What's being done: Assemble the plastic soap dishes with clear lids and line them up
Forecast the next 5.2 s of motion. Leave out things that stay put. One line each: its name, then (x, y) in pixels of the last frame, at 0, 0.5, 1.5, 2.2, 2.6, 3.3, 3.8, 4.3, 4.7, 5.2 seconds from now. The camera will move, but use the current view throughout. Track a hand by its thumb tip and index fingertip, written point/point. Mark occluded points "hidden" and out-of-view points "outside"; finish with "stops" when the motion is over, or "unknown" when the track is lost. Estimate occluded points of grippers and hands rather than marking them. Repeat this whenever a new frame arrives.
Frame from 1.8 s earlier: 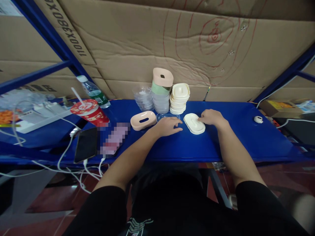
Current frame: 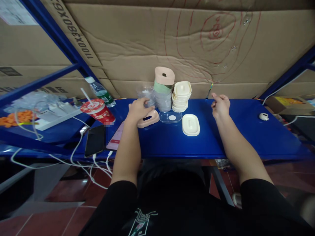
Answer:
pink slotted soap dish body: (149, 118) hidden hidden (178, 133) (174, 131) stops
clear lid with sticker: (171, 117) (171, 117) (171, 117) (171, 117) (171, 117) (171, 117) (171, 117) (172, 117) (174, 109) (175, 116)
right hand: (214, 91)/(219, 96) (194, 106)/(197, 104) (188, 120)/(191, 127) (183, 129)/(187, 129) (180, 127)/(179, 127) (178, 127)/(178, 126) (179, 122)/(181, 123) (183, 120)/(182, 119) (184, 113)/(186, 108) (182, 109)/(182, 113)

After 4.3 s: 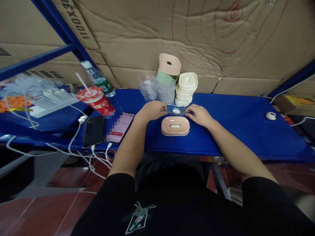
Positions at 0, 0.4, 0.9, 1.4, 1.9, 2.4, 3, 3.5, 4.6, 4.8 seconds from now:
pink slotted soap dish body: (175, 126) (175, 126) (175, 126) (175, 126) (175, 126) (175, 126) (183, 121) (213, 107) (235, 100) (235, 100)
clear lid with sticker: (176, 111) (179, 102) (179, 110) (176, 119) (175, 121) (176, 122) (183, 118) (214, 104) (236, 98) (236, 98)
left hand: (165, 113)/(165, 112) (168, 103)/(167, 102) (173, 107)/(171, 103) (173, 120)/(168, 119) (172, 124)/(168, 121) (170, 125)/(165, 124) (180, 116)/(171, 120) (182, 120)/(175, 114) (182, 123)/(176, 114) (182, 123)/(176, 114)
right hand: (186, 114)/(185, 114) (188, 107)/(190, 102) (187, 103)/(185, 107) (182, 114)/(182, 116) (182, 116)/(181, 118) (182, 117)/(180, 118) (184, 115)/(183, 109) (211, 109)/(211, 102) (200, 90)/(197, 88) (200, 88)/(197, 87)

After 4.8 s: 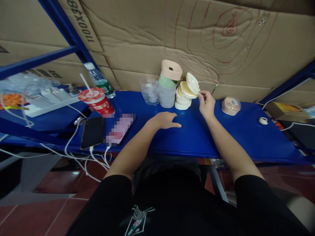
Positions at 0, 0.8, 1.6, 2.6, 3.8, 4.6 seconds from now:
cream soap dish base: (192, 83) (184, 103) (171, 125) (171, 125) hidden hidden
pink slotted soap dish body: (171, 69) (171, 69) (172, 70) (186, 121) (177, 119) (176, 121)
left hand: (182, 126)/(176, 117) (185, 120)/(184, 92) (177, 76)/(173, 67) (180, 120)/(181, 117) (180, 131)/(181, 113) (182, 117)/(180, 110)
right hand: (200, 94)/(196, 92) (196, 109)/(193, 111) (183, 122)/(186, 123) (185, 108)/(180, 105) (182, 116)/(179, 113) (183, 115)/(181, 115)

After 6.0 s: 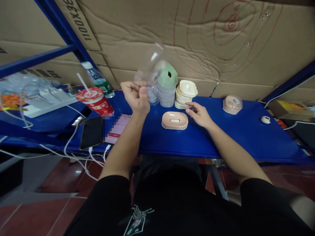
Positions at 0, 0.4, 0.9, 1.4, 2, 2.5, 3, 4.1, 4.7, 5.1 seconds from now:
pink slotted soap dish body: (232, 105) (232, 105) (232, 105) (232, 105) (232, 105) (232, 105) (245, 105) stops
clear lid with sticker: (233, 103) (233, 103) (233, 103) (233, 103) (233, 103) (233, 103) (246, 103) stops
pink slotted soap dish body: (175, 120) (175, 120) (175, 120) (175, 120) (192, 117) (219, 104) (227, 102) stops
clear lid with sticker: (150, 66) (180, 104) (176, 118) (175, 117) (192, 114) (219, 102) (227, 100) (229, 101) stops
cream soap dish base: (188, 88) (188, 88) (188, 88) (188, 88) (188, 88) (188, 88) (188, 88) (198, 85) (174, 121) (173, 120)
green slotted soap dish body: (168, 74) (168, 74) (168, 74) (168, 74) (168, 74) (168, 74) (168, 74) (168, 74) (168, 73) (169, 66)
left hand: (143, 83)/(138, 88) (172, 98)/(172, 99) (169, 109)/(165, 117) (167, 110)/(164, 116) (177, 110)/(171, 113) (177, 118)/(172, 113) (177, 119)/(172, 112) (175, 109)/(173, 102) (168, 84)/(165, 71) (166, 75)/(164, 71)
right hand: (185, 110)/(184, 104) (186, 109)/(189, 121) (182, 118)/(192, 133) (180, 118)/(192, 129) (194, 121)/(190, 116) (218, 105)/(218, 102) (224, 100)/(228, 99) (203, 100)/(205, 98) (180, 119)/(188, 122) (181, 121)/(185, 121)

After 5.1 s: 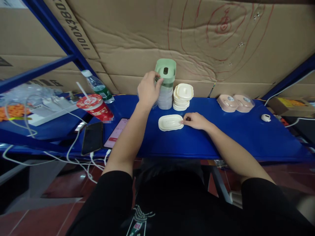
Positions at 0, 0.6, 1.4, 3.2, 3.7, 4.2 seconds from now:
cream soap dish base: (171, 123) (166, 127) (166, 127) hidden hidden hidden
green slotted soap dish body: (165, 69) (181, 110) (173, 121) stops
clear lid with sticker: (147, 93) (147, 93) (147, 93) hidden (174, 111) (173, 119)
left hand: (163, 78)/(161, 75) (167, 101)/(170, 108) (167, 117)/(164, 118) unknown
right hand: (180, 123)/(184, 123) (186, 106)/(185, 108) (178, 114)/(184, 119) (183, 109)/(184, 111) (183, 110)/(190, 124) (178, 117)/(189, 127)

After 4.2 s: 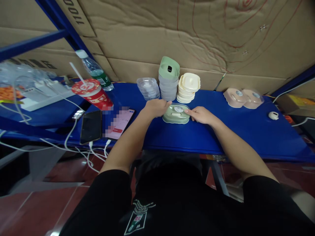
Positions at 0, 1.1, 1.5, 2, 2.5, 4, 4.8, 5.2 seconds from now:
green slotted soap dish body: (176, 115) (220, 98) stops
clear lid with sticker: (177, 111) (220, 96) stops
cream soap dish base: (191, 81) (191, 81) (193, 83) (186, 109) (179, 117) (180, 122) stops
green slotted soap dish body: (169, 68) (169, 68) (169, 68) (169, 68) (169, 68) (183, 106) (180, 113) (180, 114)
left hand: (171, 102)/(166, 112) (184, 113)/(177, 109) (183, 115)/(177, 109) (175, 93)/(173, 91) (172, 82)/(169, 69) unknown
right hand: (182, 109)/(193, 121) (216, 97)/(222, 93) (193, 98)/(195, 92) (193, 104)/(198, 107) (188, 114)/(195, 118) (187, 103)/(190, 107) (187, 109)/(191, 113) (186, 110)/(189, 110)

